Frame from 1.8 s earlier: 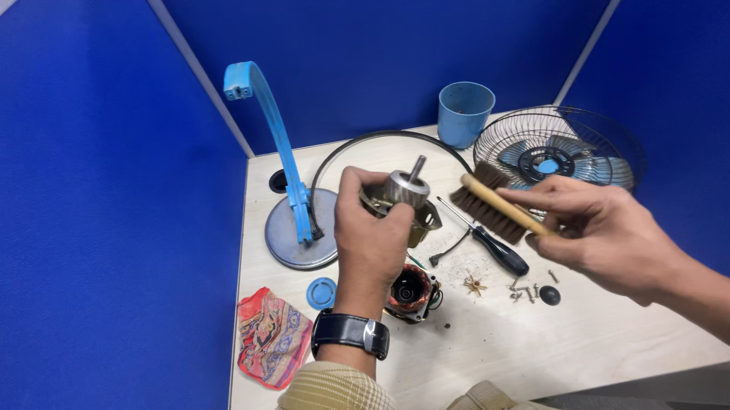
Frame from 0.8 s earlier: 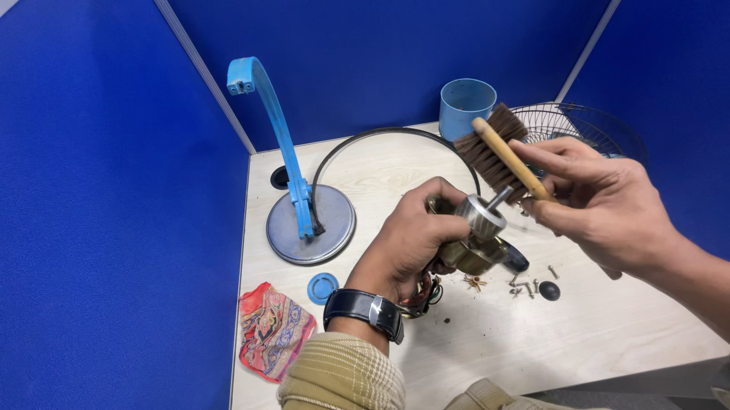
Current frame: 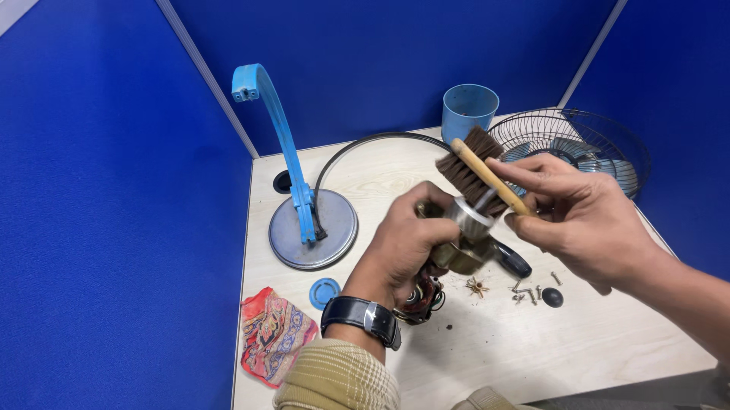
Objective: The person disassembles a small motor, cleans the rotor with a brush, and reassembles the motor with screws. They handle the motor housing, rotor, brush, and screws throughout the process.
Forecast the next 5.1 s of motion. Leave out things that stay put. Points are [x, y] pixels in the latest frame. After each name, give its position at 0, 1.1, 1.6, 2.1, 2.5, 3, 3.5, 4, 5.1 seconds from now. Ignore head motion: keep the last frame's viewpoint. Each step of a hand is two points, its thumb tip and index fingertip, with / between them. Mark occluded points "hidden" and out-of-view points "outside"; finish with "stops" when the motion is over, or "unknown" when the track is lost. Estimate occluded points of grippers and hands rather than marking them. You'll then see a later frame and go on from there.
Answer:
wooden brush: [502, 190] [479, 233] [484, 227] [491, 227] [484, 238] [476, 221] [470, 214] [473, 242] [475, 238]
rotor with brass end cover: [464, 231] [422, 240] [416, 235] [433, 231] [416, 221] [435, 238] [440, 243] [408, 241] [405, 235]
left hand: [455, 230]/[457, 209] [424, 233]/[407, 220] [418, 226]/[403, 217] [431, 232]/[422, 214] [414, 219]/[400, 207] [437, 232]/[416, 220] [442, 243]/[427, 220] [412, 241]/[399, 232] [411, 232]/[395, 228]
right hand: [517, 231]/[493, 171] [503, 260]/[469, 216] [500, 252]/[473, 209] [503, 253]/[478, 209] [509, 270]/[473, 219] [494, 249]/[464, 204] [492, 243]/[458, 199] [496, 270]/[457, 223] [500, 268]/[468, 221]

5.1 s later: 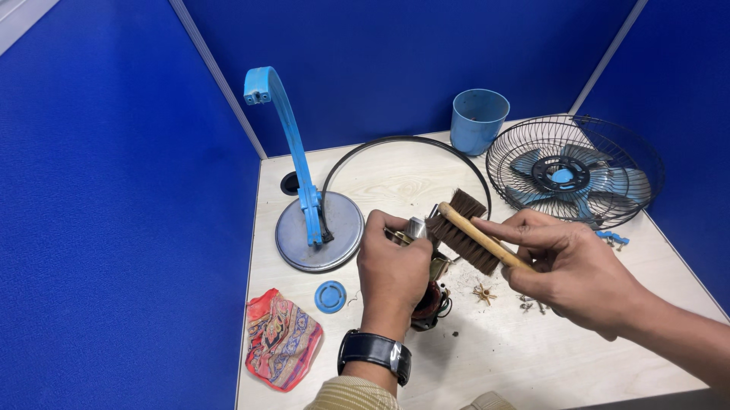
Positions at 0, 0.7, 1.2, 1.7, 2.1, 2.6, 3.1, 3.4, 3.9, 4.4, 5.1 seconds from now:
wooden brush: [488, 243] [481, 238] [481, 240] [583, 250] [609, 253] [586, 272] [571, 271] [606, 318] stops
rotor with brass end cover: [416, 238] [426, 248] [423, 249] [395, 256] [395, 259] [397, 269] [403, 285] [408, 289] [420, 294] [424, 290] [421, 261]
small yellow star-shaped washer: [484, 294] [484, 294] [484, 294] [484, 294] [484, 294] [484, 294] [484, 294] [484, 294] [506, 277] [507, 283] [490, 226]
left hand: [423, 235]/[406, 230] [430, 247]/[416, 238] [427, 250]/[414, 240] [396, 252]/[384, 245] [396, 258]/[383, 248] [396, 263]/[383, 254] [405, 281]/[393, 267] [407, 292]/[396, 261] [418, 299]/[413, 265] [425, 293]/[417, 258] [420, 265]/[415, 232]
right hand: [511, 274]/[479, 226] [500, 270]/[465, 220] [504, 270]/[473, 224] [561, 242]/[567, 209] [592, 249]/[600, 243] [591, 288]/[595, 275] [553, 277]/[553, 252] [485, 314]/[462, 285] [498, 285]/[498, 271] [487, 287]/[500, 285] [501, 214]/[492, 220]

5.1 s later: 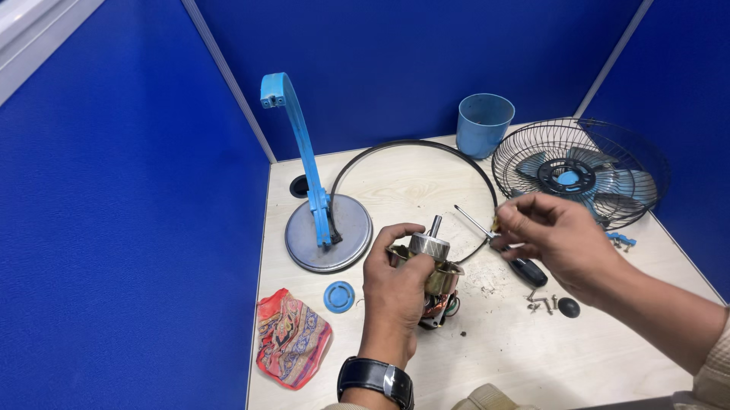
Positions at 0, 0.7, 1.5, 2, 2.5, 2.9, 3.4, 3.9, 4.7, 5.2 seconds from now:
rotor with brass end cover: [429, 257] [458, 261] [455, 269] [461, 274] [463, 267] [456, 279] [440, 276] [446, 262] [467, 262] [435, 276]
small yellow star-shaped washer: [497, 223] [471, 208] [469, 231] [474, 250] [464, 240] [457, 255] [441, 254] [447, 235] [469, 235] [434, 251]
left hand: [429, 261]/[423, 229] [465, 229]/[457, 228] [458, 220]/[455, 236] [465, 230]/[459, 237] [453, 226]/[449, 241] [447, 243]/[446, 252] [429, 239]/[431, 251] [432, 222]/[437, 235] [454, 219]/[455, 234] [419, 237]/[422, 245]
right hand: [508, 212]/[499, 218] [480, 211]/[473, 206] [471, 234]/[461, 224] [480, 254]/[464, 225] [467, 237]/[453, 221] [462, 254]/[455, 240] [489, 227]/[489, 188] [472, 235]/[471, 215] [479, 220]/[463, 233] [463, 229]/[471, 232]

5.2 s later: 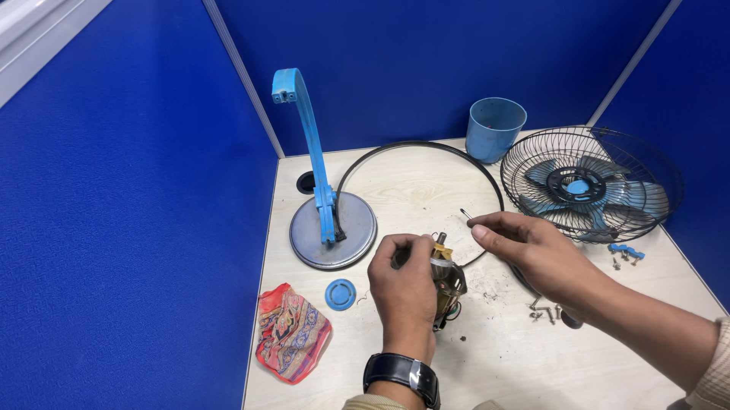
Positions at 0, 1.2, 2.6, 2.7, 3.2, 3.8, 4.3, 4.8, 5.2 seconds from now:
rotor with brass end cover: [440, 276] [462, 242] [388, 255] [380, 258] [358, 273] [372, 257] [431, 237] [421, 227] [428, 223]
motor stator housing with copper coils: [446, 312] [446, 312] [446, 312] [446, 312] [414, 304] [421, 284] [456, 263] [462, 244] [469, 244]
small yellow star-shaped washer: [441, 251] [469, 224] [396, 248] [387, 251] [391, 254] [396, 257] hidden hidden hidden
left hand: [427, 236]/[429, 245] [461, 222]/[437, 181] [382, 244]/[388, 245] [383, 248]/[382, 247] [351, 261]/[353, 267] [404, 267]/[356, 234] [449, 256]/[422, 212] [415, 218]/[417, 206] [435, 217]/[428, 191]
right hand: [471, 230]/[477, 233] [487, 242]/[472, 212] [478, 266]/[475, 267] [467, 274]/[468, 279] [429, 333]/[441, 255] [432, 320]/[452, 260] [439, 300]/[460, 237] [450, 289]/[473, 243] [478, 239]/[468, 258]

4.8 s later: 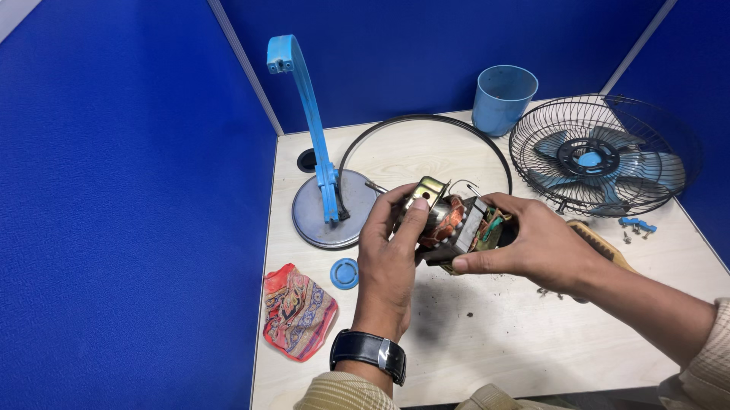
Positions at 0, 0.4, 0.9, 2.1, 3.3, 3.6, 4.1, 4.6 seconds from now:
rotor with brass end cover: [425, 210] [433, 205] [437, 214] [442, 226] [470, 219] [506, 203] [485, 224] [472, 224]
motor stator housing with copper coils: [472, 227] [481, 227] [493, 222] [498, 213] [520, 227] [555, 218] [533, 226] [520, 218]
left hand: [420, 201]/[422, 188] [440, 199]/[433, 172] [440, 206]/[432, 186] [416, 201]/[442, 185] [495, 201]/[463, 168] [552, 216]/[510, 137] [530, 229]/[471, 175] [538, 246]/[440, 172]
right hand: [456, 272]/[479, 225] [486, 221]/[475, 241] [484, 251]/[503, 222] [502, 228]/[515, 157] [525, 193]/[507, 183] [554, 165]/[500, 187] [527, 175]/[496, 205] [523, 190]/[500, 183]

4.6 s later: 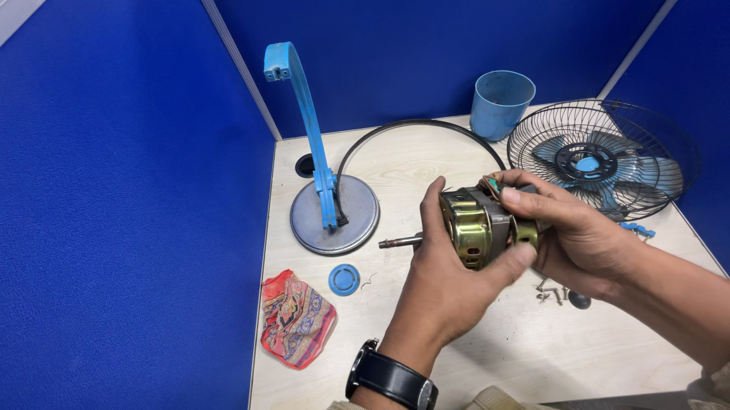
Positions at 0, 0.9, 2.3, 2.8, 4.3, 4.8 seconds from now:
rotor with brass end cover: [465, 229] [470, 221] [506, 210] [510, 210] [452, 263] [485, 281]
motor stator housing with copper coils: [509, 229] [516, 225] [554, 224] [559, 223] [474, 284] [476, 309]
left hand: [531, 251]/[432, 177] [532, 258]/[434, 181] [565, 234]/[467, 170] [569, 242]/[476, 165] [476, 308]/[464, 208] [438, 285]/[420, 271]
right hand: [516, 195]/[492, 187] [526, 182]/[497, 200] [558, 185]/[503, 194] [563, 182]/[509, 194] [461, 240]/[443, 247] [500, 279]/[475, 270]

